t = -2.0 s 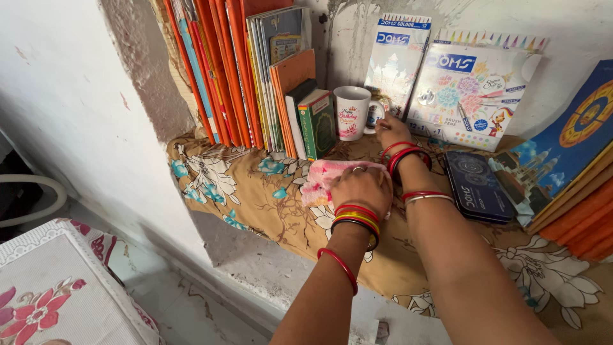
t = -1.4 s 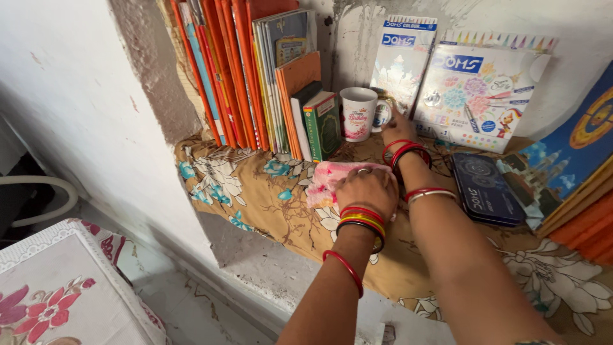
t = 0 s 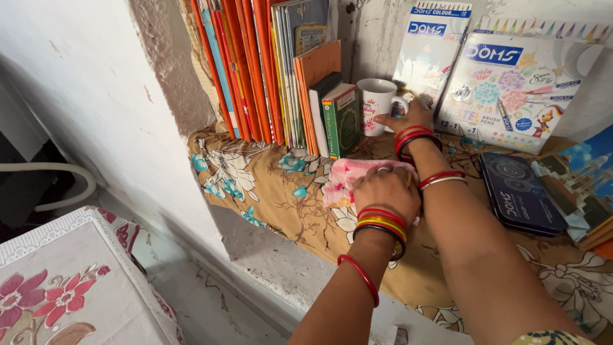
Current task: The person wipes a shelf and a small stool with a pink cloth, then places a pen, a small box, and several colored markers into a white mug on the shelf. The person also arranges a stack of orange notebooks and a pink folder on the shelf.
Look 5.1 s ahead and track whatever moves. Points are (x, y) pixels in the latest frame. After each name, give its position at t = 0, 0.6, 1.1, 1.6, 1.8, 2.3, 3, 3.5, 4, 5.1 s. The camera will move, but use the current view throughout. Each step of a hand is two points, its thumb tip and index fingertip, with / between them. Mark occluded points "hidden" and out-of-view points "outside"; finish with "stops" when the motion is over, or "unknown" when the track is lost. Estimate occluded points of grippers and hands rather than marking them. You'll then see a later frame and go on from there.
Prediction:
left hand: (409, 179)/(403, 181) (408, 182)/(402, 179) (411, 179)/(402, 182) (416, 172)/(402, 181) (415, 175)/(404, 182) (416, 176)/(404, 182) (411, 181)/(402, 182) (413, 176)/(402, 181) (411, 176)/(402, 180) (408, 167)/(400, 167)
right hand: (375, 118)/(403, 105) (403, 116)/(406, 98) (372, 101)/(381, 92) (392, 112)/(396, 103) (374, 114)/(385, 97) (395, 111)/(396, 102) (373, 100)/(379, 89) (395, 99)/(395, 80) (387, 117)/(404, 89) (417, 161)/(421, 163)

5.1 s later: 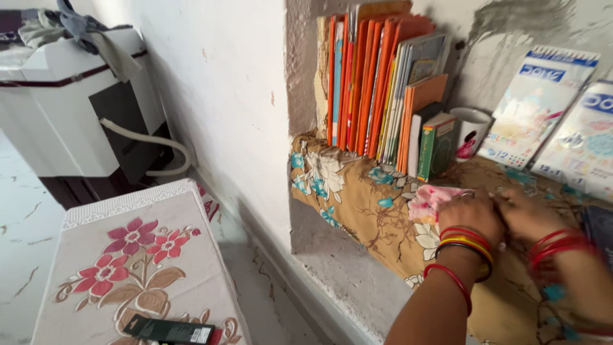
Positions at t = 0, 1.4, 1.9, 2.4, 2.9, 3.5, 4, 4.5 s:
pink cloth: (433, 202) (265, 260) (134, 336) outside outside (133, 291) (120, 326) (136, 343)
dark green pencil box: (170, 331) (170, 331) (170, 331) (167, 323) (187, 299) (170, 328) (182, 305) (209, 298)
left hand: (492, 203)/(482, 202) (266, 278)/(262, 262) (132, 343)/(128, 331) outside outside (131, 280)/(129, 267) (94, 305)/(122, 288) (123, 333)/(133, 294)
right hand: (497, 201)/(500, 205) (282, 263)/(284, 262) (200, 326)/(201, 314) (206, 338)/(201, 313) (204, 319)/(206, 309) outside/(186, 325) (224, 328)/(216, 311) (247, 309)/(237, 294)

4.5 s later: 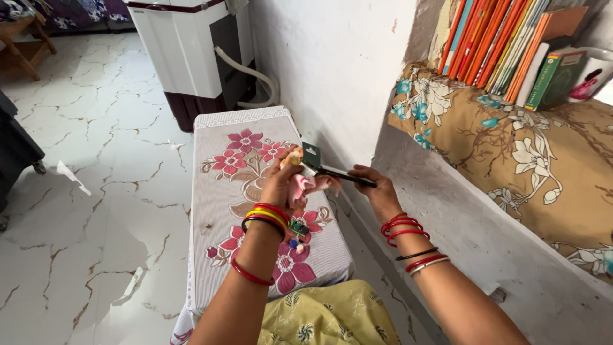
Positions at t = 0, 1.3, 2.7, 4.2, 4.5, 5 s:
pink cloth: (300, 177) (305, 198) (323, 190) (415, 169) (460, 182) (535, 171)
dark green pencil box: (335, 170) (347, 174) (342, 177) (450, 157) (539, 153) outside
left hand: (297, 166)/(298, 149) (299, 193)/(306, 172) (335, 187)/(321, 163) (421, 155)/(416, 135) (466, 178)/(460, 155) (543, 151)/(539, 147)
right hand: (357, 185)/(351, 174) (378, 163)/(367, 151) (351, 177)/(346, 178) (451, 152)/(451, 152) (561, 147)/(555, 145) (603, 135)/(598, 137)

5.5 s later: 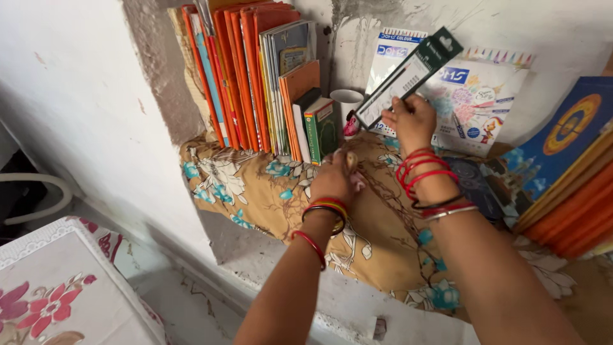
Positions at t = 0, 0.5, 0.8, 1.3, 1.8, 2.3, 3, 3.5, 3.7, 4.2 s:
pink cloth: (352, 172) (354, 175) (354, 177) (357, 180) (358, 170) (359, 169) (326, 173) (176, 269) (117, 335) outside
dark green pencil box: (407, 80) (389, 68) (386, 68) (366, 88) (367, 87) (367, 87) (367, 87) hidden hidden hidden
left hand: (357, 180)/(341, 149) (352, 179)/(341, 163) (350, 176)/(341, 164) (359, 184)/(339, 145) (359, 173)/(342, 138) (355, 169)/(342, 139) (330, 179)/(316, 151) (184, 273)/(160, 259) (127, 339)/(94, 328) outside
right hand: (395, 98)/(392, 102) (380, 77)/(378, 79) (375, 81)/(377, 81) (363, 98)/(364, 98) (361, 106)/(362, 103) (368, 150)/(370, 142) (360, 150)/(358, 137) (191, 268)/(182, 257) (142, 329)/(132, 319) outside

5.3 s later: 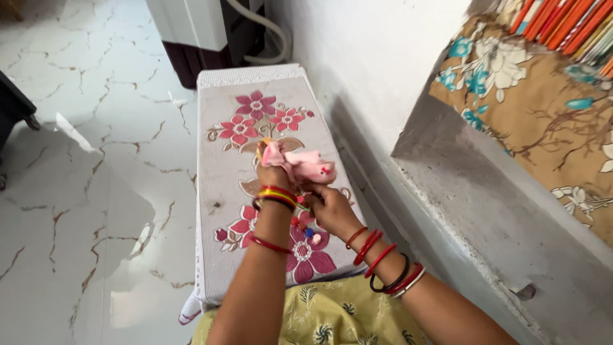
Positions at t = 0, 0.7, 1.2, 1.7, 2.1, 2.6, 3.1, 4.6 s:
pink cloth: (297, 164) (295, 151) (353, 174) (308, 181) (349, 157) (283, 223) (278, 229) hidden
white pen with black cap: (308, 191) (332, 146) (355, 120) (380, 139) (371, 142) (360, 153) (407, 139) outside
left hand: (277, 145)/(282, 145) (270, 125)/(268, 121) (355, 139)/(344, 131) (312, 157)/(308, 153) (349, 159)/(342, 142) (294, 180)/(276, 157) (377, 145)/(378, 133) outside
right hand: (310, 196)/(304, 187) (344, 175)/(337, 170) (365, 145)/(363, 139) (406, 123)/(398, 120) (377, 136)/(373, 132) (382, 152)/(380, 147) (430, 135)/(432, 127) outside

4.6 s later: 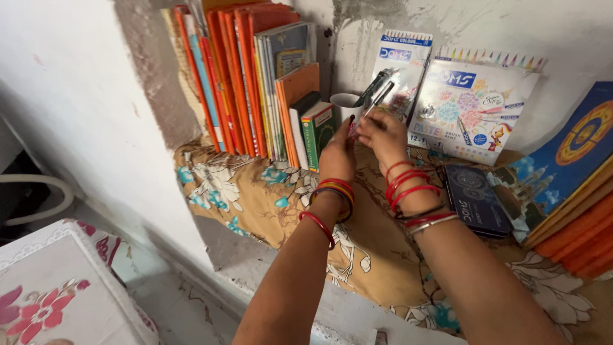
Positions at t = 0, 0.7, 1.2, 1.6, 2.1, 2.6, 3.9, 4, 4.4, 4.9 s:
white printed mug: (346, 112) (346, 112) (346, 112) (346, 112) (346, 112) (346, 109) (375, 134) (377, 134) (371, 133) (377, 138)
dark green pencil box: (374, 89) (374, 89) (374, 89) (374, 89) (374, 89) (374, 89) (413, 101) (414, 100) (408, 103) (415, 106)
white pen with black cap: (373, 104) (357, 83) (354, 94) (354, 94) (354, 94) hidden (396, 114) (397, 112) (391, 115) hidden
left hand: (351, 138)/(348, 120) (363, 132)/(342, 103) (359, 136)/(342, 104) (362, 139)/(346, 104) (356, 155)/(350, 121) (355, 154)/(347, 122) (355, 158)/(346, 143) (353, 157)/(345, 143) (356, 154)/(349, 147) (327, 185)/(319, 153)
right hand: (364, 119)/(364, 116) (355, 87)/(358, 82) (368, 108)/(368, 90) (372, 148)/(371, 117) (367, 133)/(362, 114) (352, 105)/(353, 102) (376, 177)/(368, 167) (376, 179)/(370, 171) (367, 167)/(362, 154) (339, 177)/(340, 153)

